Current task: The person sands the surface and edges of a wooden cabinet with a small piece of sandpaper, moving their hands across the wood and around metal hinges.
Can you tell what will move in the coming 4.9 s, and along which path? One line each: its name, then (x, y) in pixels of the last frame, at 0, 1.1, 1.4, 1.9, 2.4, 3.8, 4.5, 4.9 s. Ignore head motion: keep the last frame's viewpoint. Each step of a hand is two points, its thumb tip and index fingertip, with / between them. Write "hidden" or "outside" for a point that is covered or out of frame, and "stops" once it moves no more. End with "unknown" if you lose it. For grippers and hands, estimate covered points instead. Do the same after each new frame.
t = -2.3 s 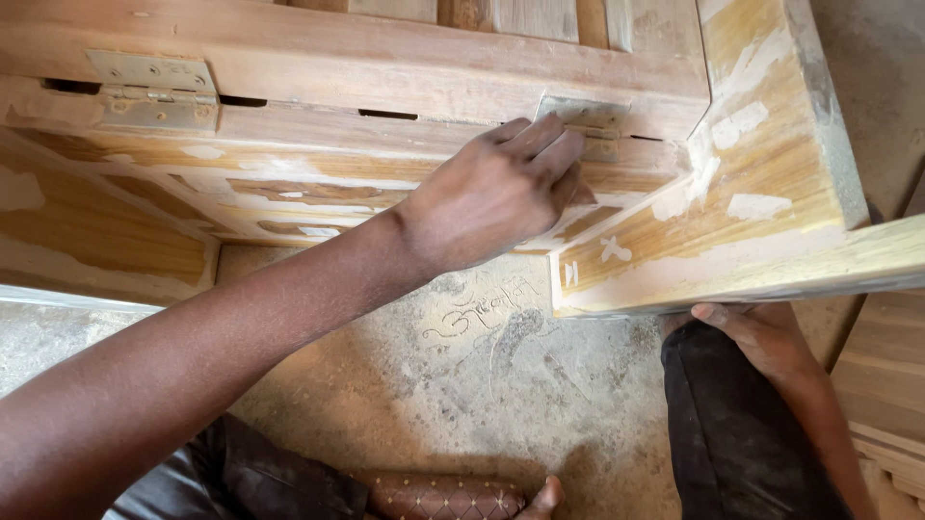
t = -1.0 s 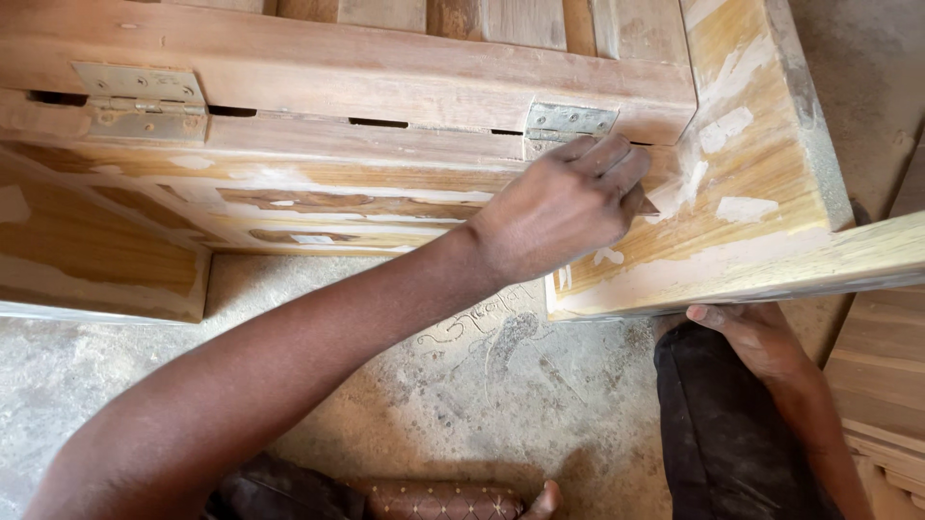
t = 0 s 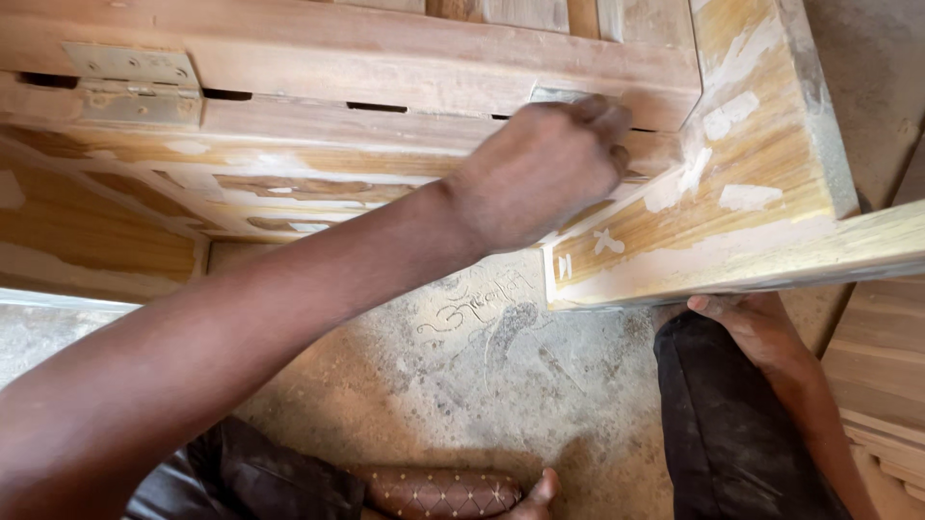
small piece of sandpaper: (630, 172) (647, 154) (630, 158) (635, 193) (638, 192) (554, 183) (575, 174) (591, 144)
left hand: (556, 145)/(580, 151) (580, 128)/(585, 152) (552, 132)/(571, 154) (566, 177)/(584, 177) (572, 165)/(598, 168) (499, 159)/(526, 162) (534, 188)/(552, 179) (561, 186)/(609, 163)

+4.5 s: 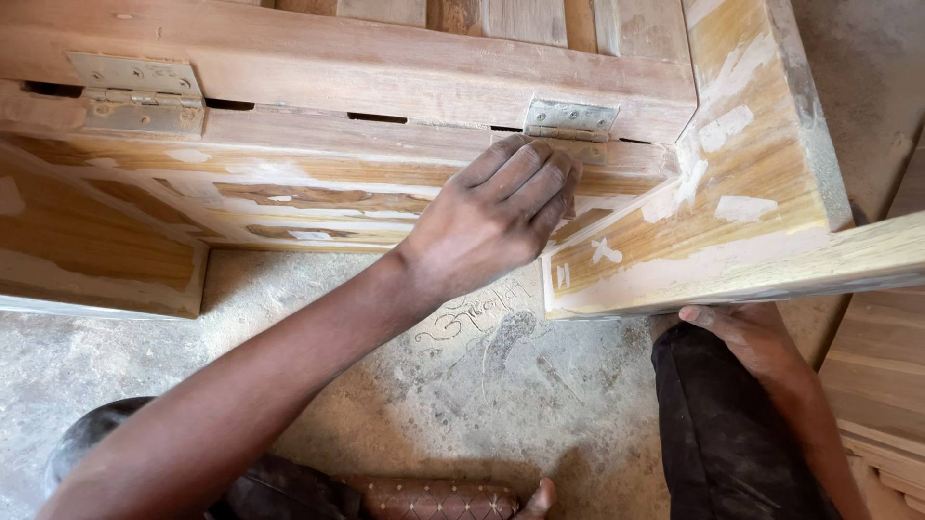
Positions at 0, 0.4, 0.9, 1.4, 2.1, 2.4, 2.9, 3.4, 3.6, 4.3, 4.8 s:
small piece of sandpaper: (572, 181) (588, 150) (493, 156) (660, 190) (651, 193) (644, 181) (641, 192) (690, 193) (651, 184) (658, 140) (687, 178)
left hand: (532, 194)/(550, 185) (558, 192)/(606, 170) (472, 188)/(527, 162) (606, 197)/(629, 182) (616, 183)/(619, 174) (610, 140)/(614, 145) (662, 165)/(644, 184) (654, 151)/(663, 152) (613, 150)/(642, 160) (608, 116)/(638, 128) (704, 141)/(695, 125)

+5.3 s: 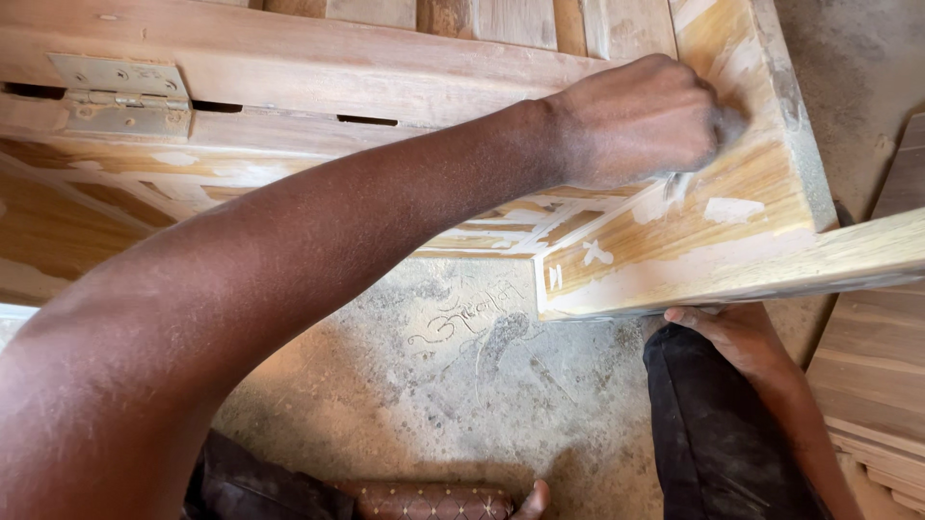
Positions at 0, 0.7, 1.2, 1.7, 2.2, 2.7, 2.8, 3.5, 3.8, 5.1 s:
small piece of sandpaper: (676, 183) (672, 180) (673, 191) (677, 191) (661, 190) (646, 174) (659, 159) hidden hidden (677, 155)
left hand: (686, 129)/(672, 133) (708, 112)/(692, 121) (697, 118)/(690, 129) (684, 149)/(675, 138) (672, 135)/(659, 132) (664, 147)/(661, 123) (670, 141)/(672, 119) (679, 137)/(693, 121) (675, 156)/(695, 127) (657, 169)/(651, 131)

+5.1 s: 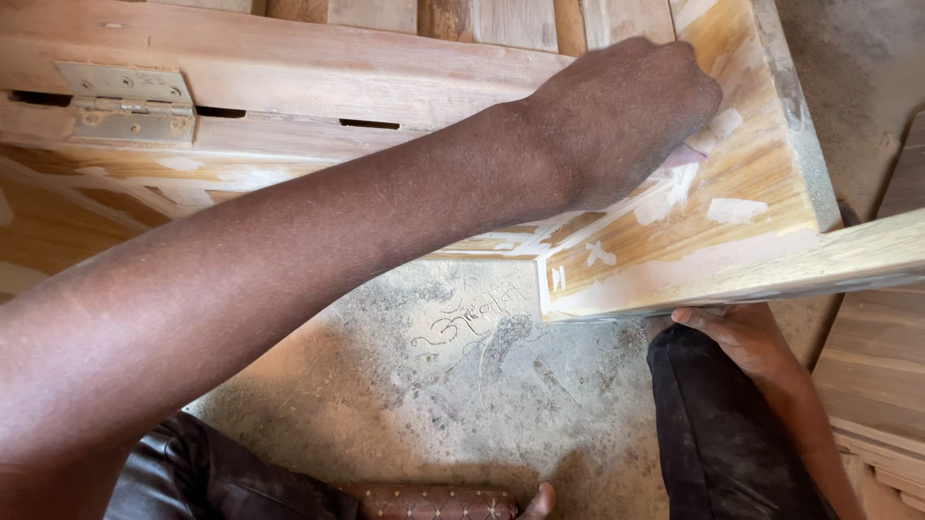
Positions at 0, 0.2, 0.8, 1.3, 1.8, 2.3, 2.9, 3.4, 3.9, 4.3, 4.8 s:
small piece of sandpaper: (685, 155) (686, 143) (675, 198) (656, 209) (623, 191) (639, 190) (678, 192) (662, 173) (684, 182) (638, 214) (670, 175)
left hand: (664, 169)/(658, 131) (667, 144)/(668, 121) (632, 159)/(627, 164) (632, 168)/(618, 167) (609, 155)/(600, 160) (614, 180)/(588, 168) (512, 189)/(656, 142) (597, 199)/(602, 188) (614, 207)/(620, 208) (616, 244)/(615, 238) (600, 225)/(633, 214)

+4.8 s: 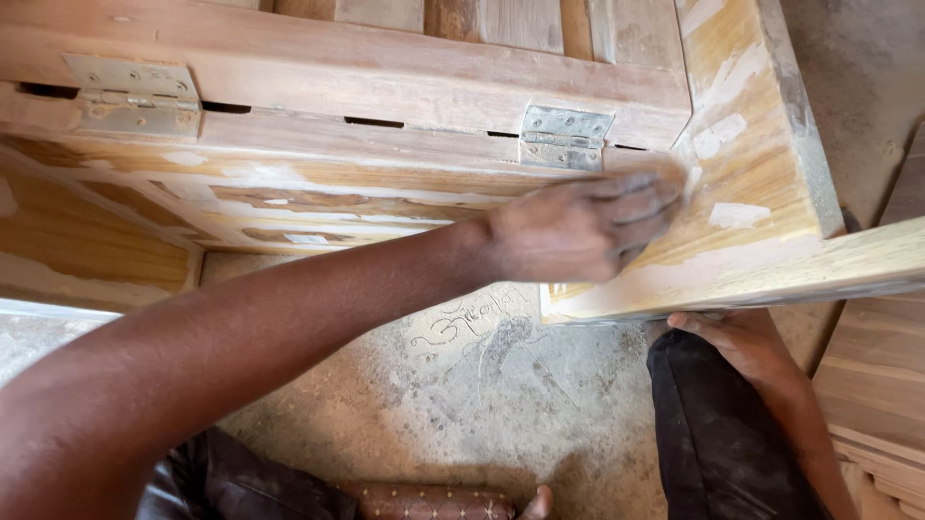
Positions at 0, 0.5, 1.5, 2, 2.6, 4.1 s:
small piece of sandpaper: (669, 178) (623, 168) (659, 190) (674, 196) (649, 197) (674, 182)
left hand: (599, 227)/(632, 217) (554, 199)/(588, 187) (621, 178)/(646, 192) (634, 146)/(662, 143) (588, 157)/(606, 159) (617, 152)/(638, 146)
right hand: (672, 315)/(678, 286) (673, 318)/(678, 288) (670, 316)/(676, 277) (666, 314)/(673, 281) (660, 311)/(666, 274) (632, 322)/(644, 287)

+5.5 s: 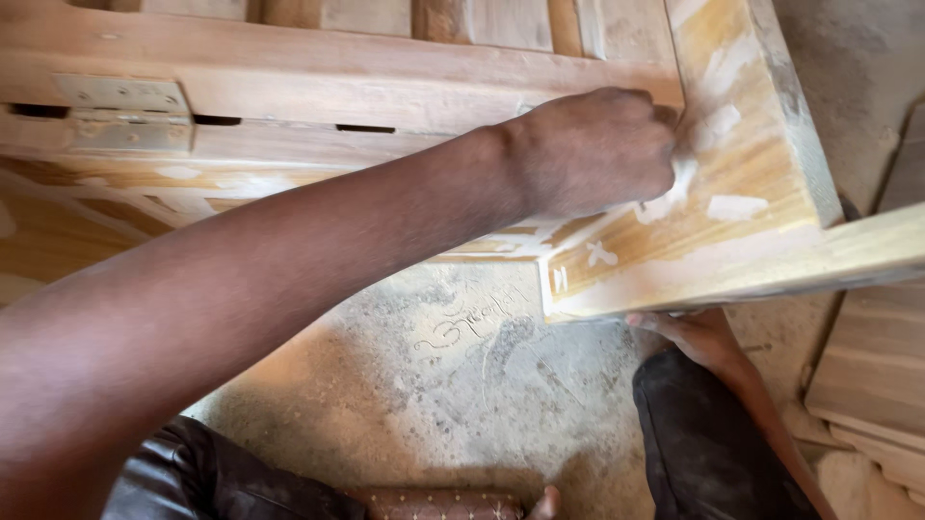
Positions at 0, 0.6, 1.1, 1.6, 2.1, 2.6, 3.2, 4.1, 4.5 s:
small piece of sandpaper: hidden hidden (661, 186) (650, 168) (647, 172) (676, 192) (690, 178) (720, 149) (613, 254)
left hand: (608, 166)/(609, 151) (614, 165)/(613, 152) (634, 145)/(623, 139) (623, 156)/(635, 145) (639, 163)/(640, 145) (628, 151)/(637, 152) (628, 170)/(636, 156) (633, 159)/(705, 140) (600, 321)/(623, 276)
right hand: (633, 317)/(642, 283) (632, 319)/(643, 286) (629, 313)/(635, 284) (631, 313)/(638, 282) (634, 319)/(642, 282) (632, 319)/(643, 284) (630, 314)/(642, 281) (708, 403)/(687, 322) (631, 274)/(588, 279)

